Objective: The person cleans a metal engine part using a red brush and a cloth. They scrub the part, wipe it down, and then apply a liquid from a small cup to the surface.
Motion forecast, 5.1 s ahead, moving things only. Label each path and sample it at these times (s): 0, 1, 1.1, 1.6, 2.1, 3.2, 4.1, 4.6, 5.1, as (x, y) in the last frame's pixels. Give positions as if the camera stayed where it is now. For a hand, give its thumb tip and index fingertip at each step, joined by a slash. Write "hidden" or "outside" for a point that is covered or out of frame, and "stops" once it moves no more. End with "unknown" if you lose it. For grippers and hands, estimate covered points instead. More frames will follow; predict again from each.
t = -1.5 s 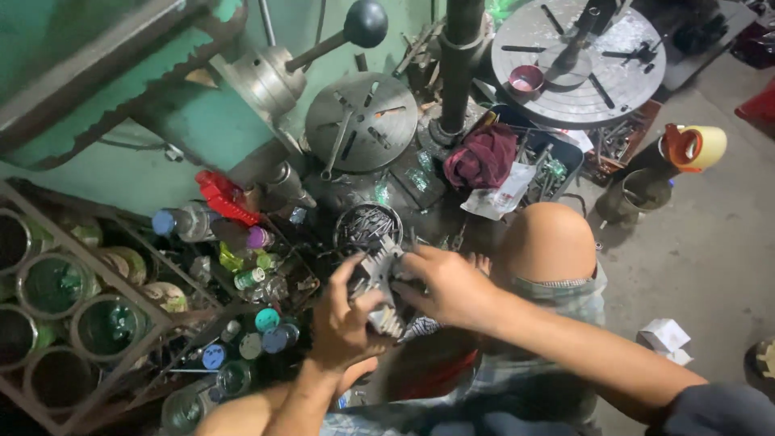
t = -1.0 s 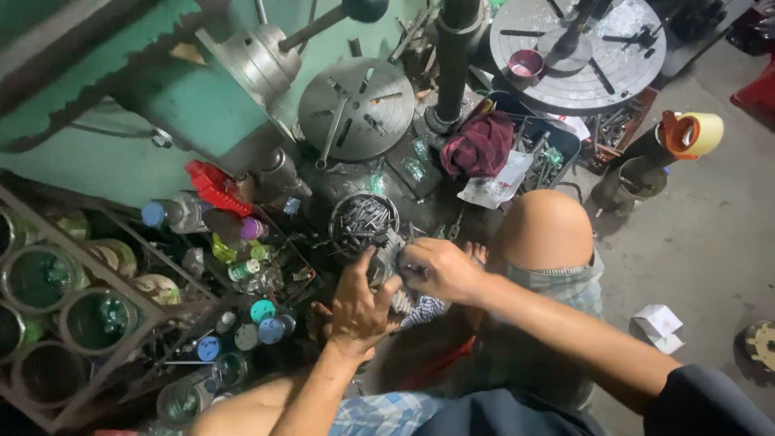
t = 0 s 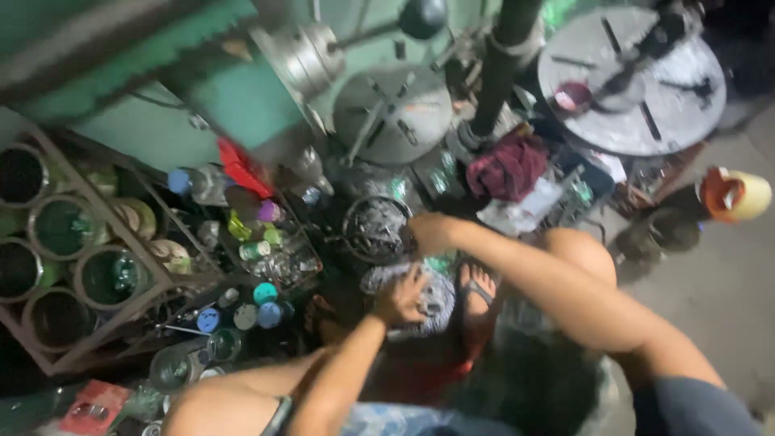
finned metal cylinder head: (418, 294) (421, 276) (421, 276) (421, 276) (421, 276) (421, 276) (421, 276) (435, 281) (458, 272)
tan squeeze bottle: hidden hidden hidden (273, 220) (235, 210) (246, 194) (279, 205) hidden hidden
thin metal valve stem: hidden hidden hidden (330, 223) (315, 219) (311, 221) (363, 179) (405, 144) (475, 176)
left hand: (421, 317)/(425, 276) (313, 219)/(306, 204) (293, 213)/(279, 208) (278, 223)/(265, 210) (240, 219)/(217, 203) (254, 204)/(232, 186) (304, 233)/(283, 207) (414, 311)/(413, 270) (445, 299)/(429, 251)
right hand: (418, 256)/(419, 241) (349, 235)/(342, 227) (347, 233)/(341, 222) (332, 217)/(334, 213) (315, 216)/(313, 211) (309, 221)/(306, 218) (353, 199)/(355, 191) (420, 153)/(413, 146) (487, 179)/(479, 172)

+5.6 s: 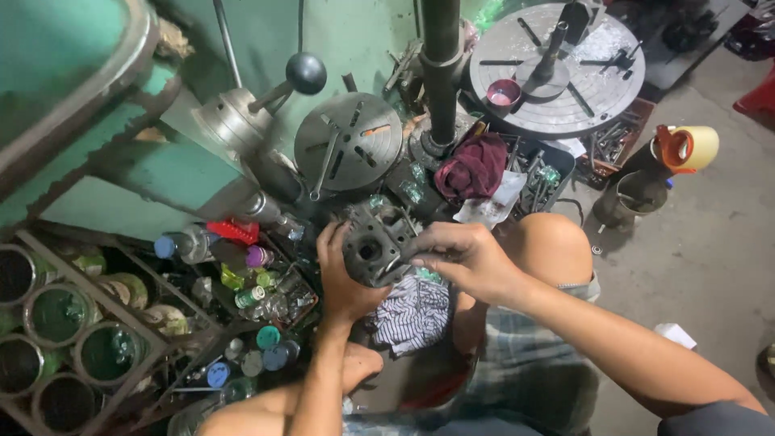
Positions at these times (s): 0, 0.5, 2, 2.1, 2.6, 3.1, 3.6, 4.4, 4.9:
finned metal cylinder head: (378, 246) (358, 262) (362, 275) (362, 277) (362, 276) (366, 273) (356, 271) (352, 270) (362, 267)
thin metal valve stem: (397, 266) (378, 248) hidden hidden (375, 243) (396, 252) (382, 240) (393, 222) (400, 212)
left hand: (394, 274)/(348, 221) (389, 283)/(347, 228) (386, 291)/(353, 242) (389, 293)/(353, 241) (390, 290)/(353, 239) (381, 295)/(354, 241) (373, 293)/(350, 242) (372, 294)/(351, 244) (365, 283)/(349, 243)
right hand: (420, 261)/(411, 250) (416, 283)/(389, 273) (390, 272)/(385, 255) (390, 273)/(380, 261) (389, 280)/(379, 263) (409, 262)/(404, 247) (391, 276)/(381, 260) (376, 283)/(373, 268) (377, 277)/(391, 224)

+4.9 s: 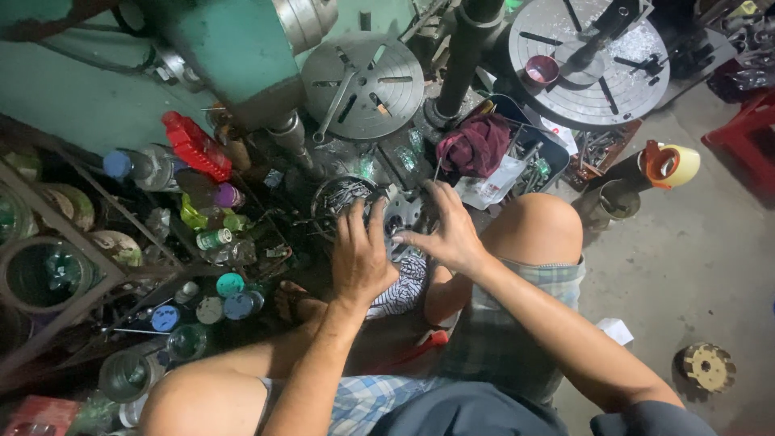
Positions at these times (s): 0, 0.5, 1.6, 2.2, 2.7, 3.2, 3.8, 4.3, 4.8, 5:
finned metal cylinder head: (401, 222) (403, 224) (406, 232) (404, 235) (403, 235) (411, 239) (416, 243) (422, 213) (438, 197) (442, 199)
thin metal valve stem: (436, 174) (425, 179) (410, 258) (405, 245) hidden hidden hidden hidden hidden hidden
left hand: (381, 246)/(377, 198) (383, 249)/(381, 204) (415, 264)/(376, 208) (406, 260)/(385, 213) (401, 263)/(393, 214) (410, 266)/(397, 217) (409, 278)/(398, 209) (405, 165)/(400, 165) (427, 145)/(420, 153) (438, 157)/(429, 153)
right hand: (398, 240)/(421, 187) (398, 239)/(414, 189) (425, 267)/(411, 258) (412, 253)/(404, 245) (414, 248)/(404, 242) (416, 257)/(405, 250) (433, 177)/(419, 197) (442, 202)/(418, 201) (457, 182)/(439, 184) (457, 184)/(437, 189)

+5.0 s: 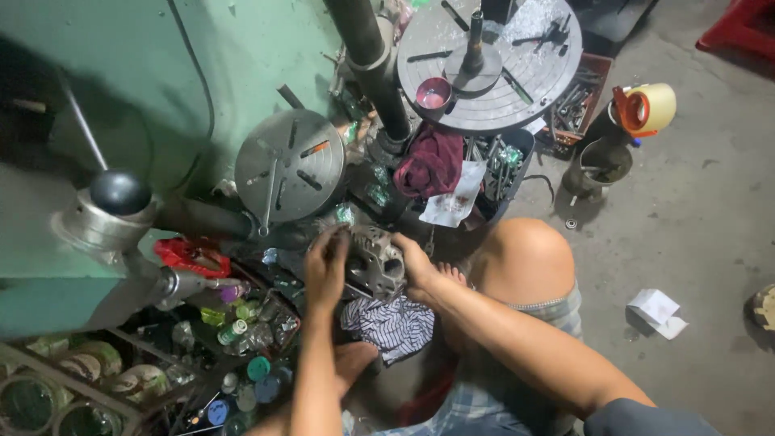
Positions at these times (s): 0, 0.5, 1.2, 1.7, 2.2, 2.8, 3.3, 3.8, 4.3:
finned metal cylinder head: (373, 260) (349, 241) (383, 217) (389, 213) (389, 242) (377, 244) (378, 243) (378, 242) (355, 261)
left hand: (340, 234)/(339, 225) (340, 241)/(312, 226) (368, 266)/(382, 219) (376, 254)/(386, 212) (448, 130)/(422, 99) (442, 130)/(440, 99) (445, 123)/(436, 117) (420, 136)/(428, 112) (337, 234)/(339, 218)
right hand: (391, 232)/(374, 244) (395, 234)/(380, 205) (405, 208)/(393, 203) (410, 211)/(397, 212) (396, 237)/(398, 237) (390, 239)/(395, 240) (390, 240)/(396, 240) (393, 237)/(397, 236) (380, 232)/(357, 247)

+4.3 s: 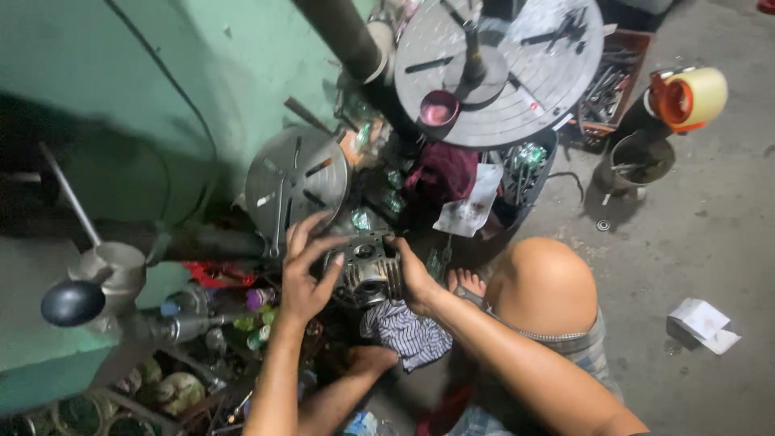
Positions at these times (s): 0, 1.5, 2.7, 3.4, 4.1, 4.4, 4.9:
finned metal cylinder head: (369, 269) (359, 281) (371, 269) (340, 283) (340, 277) (333, 262) (342, 267)
left hand: (342, 256)/(344, 239) (343, 228)/(337, 198) (437, 127)/(427, 104) (324, 292)/(326, 268) (342, 311)/(324, 274) (300, 319)/(273, 273) (292, 247)/(306, 227)
right hand: (395, 239)/(372, 253) (379, 238)/(361, 249) (376, 247)/(382, 242) (361, 248)/(334, 270) (358, 249)/(341, 265) (360, 263)/(367, 225) (372, 238)/(348, 253)

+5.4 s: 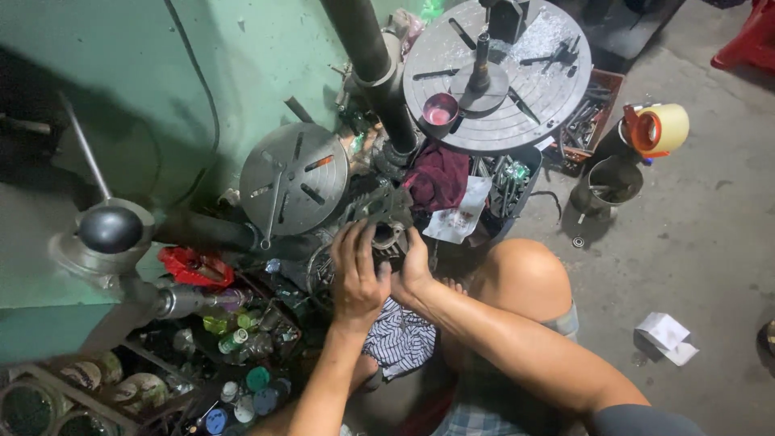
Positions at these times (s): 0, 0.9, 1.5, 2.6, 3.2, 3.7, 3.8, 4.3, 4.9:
finned metal cylinder head: (381, 230) (395, 241) (401, 230) (352, 263) (319, 303) (321, 301) (321, 301) (308, 309) (309, 302)
left hand: (385, 260)/(370, 224) (455, 140)/(441, 120) (447, 137)/(435, 130) (315, 239)/(329, 216) (279, 315)/(291, 288) (282, 318)/(288, 280) (282, 317)/(284, 278) (272, 342)/(276, 294) (315, 354)/(274, 291)
right hand: (406, 224)/(382, 220) (409, 231)/(395, 223) (412, 227)/(400, 228) (387, 243)/(355, 249) (343, 277)/(313, 292) (341, 274)/(315, 290) (341, 275)/(314, 290) (332, 282)/(306, 305) (335, 281)/(307, 298)

